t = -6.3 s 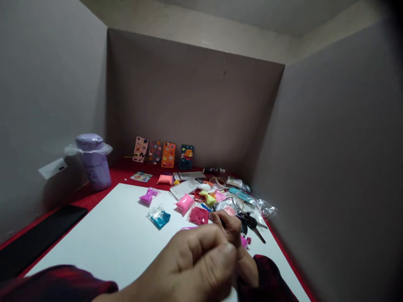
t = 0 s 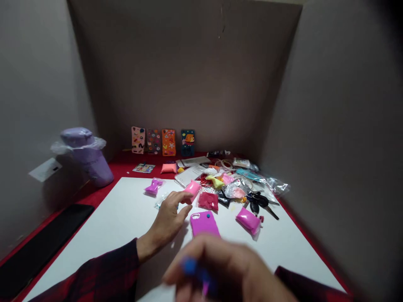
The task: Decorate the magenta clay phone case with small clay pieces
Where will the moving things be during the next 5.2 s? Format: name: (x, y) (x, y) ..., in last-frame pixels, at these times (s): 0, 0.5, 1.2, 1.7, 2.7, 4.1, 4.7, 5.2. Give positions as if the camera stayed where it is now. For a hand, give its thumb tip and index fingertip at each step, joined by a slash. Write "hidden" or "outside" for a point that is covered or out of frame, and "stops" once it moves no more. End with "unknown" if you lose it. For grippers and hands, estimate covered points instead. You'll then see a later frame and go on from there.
blue sculpting tool: hidden (223, 195) (218, 195) (227, 192) (222, 200) (222, 199) (224, 198) (234, 192)
bag of red clay: (208, 201) (208, 201) (209, 199) (209, 191) (207, 203) (209, 203) (209, 202) (212, 195)
left hand: (190, 205)/(194, 200) (194, 202)/(193, 207) (199, 195)/(195, 204) (199, 189)/(197, 197) (203, 202)/(204, 204) (203, 204)/(204, 205) (201, 202)/(204, 203) (199, 199)/(201, 201)

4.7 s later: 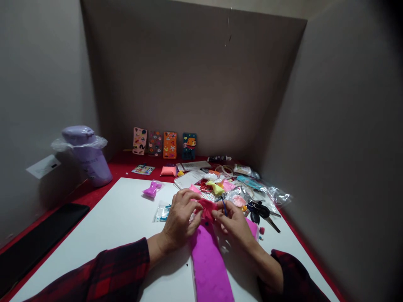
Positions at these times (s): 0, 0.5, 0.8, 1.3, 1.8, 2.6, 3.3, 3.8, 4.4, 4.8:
blue sculpting tool: (224, 206) (234, 200) (228, 206) (220, 222) (220, 225) (218, 234) (220, 241) stops
left hand: (200, 209)/(203, 211) (198, 205)/(200, 208) (201, 208)/(201, 206) (205, 214)/(203, 212) (207, 218)/(207, 219) (205, 217)/(203, 229) (207, 221)/(203, 229) (207, 221)/(201, 234) stops
right hand: (212, 209)/(216, 210) (223, 200)/(222, 198) (220, 206)/(216, 207) (213, 221)/(208, 211) (211, 221)/(209, 223) (209, 224)/(205, 223) (211, 230)/(206, 228) (212, 230)/(207, 230) stops

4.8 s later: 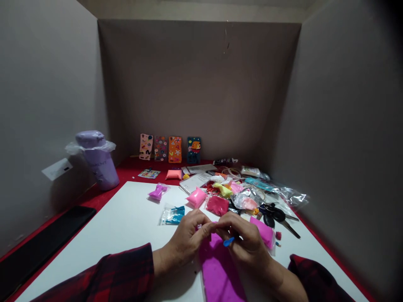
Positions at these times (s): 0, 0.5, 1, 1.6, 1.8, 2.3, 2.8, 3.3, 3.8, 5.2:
left hand: (216, 222)/(211, 237) (216, 223)/(211, 233) (217, 223)/(213, 234) (214, 220)/(211, 233) (215, 221)/(211, 232) (215, 221)/(211, 233) (215, 225)/(212, 230) (216, 223)/(214, 227) (214, 224)/(212, 233) (214, 222)/(210, 235)

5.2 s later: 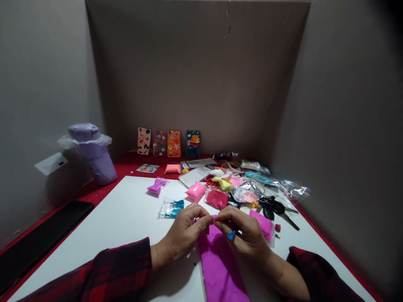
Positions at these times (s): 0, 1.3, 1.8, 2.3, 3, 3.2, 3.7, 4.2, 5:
blue sculpting tool: (232, 234) (232, 234) (231, 237) (227, 243) (231, 238) (229, 239) (232, 234) stops
left hand: (213, 215)/(209, 228) (216, 218)/(211, 229) (215, 219)/(209, 230) (215, 217)/(208, 231) (213, 211)/(208, 233) (213, 214)/(209, 228) (216, 218)/(209, 229) (215, 216)/(207, 234) (214, 211)/(212, 236)

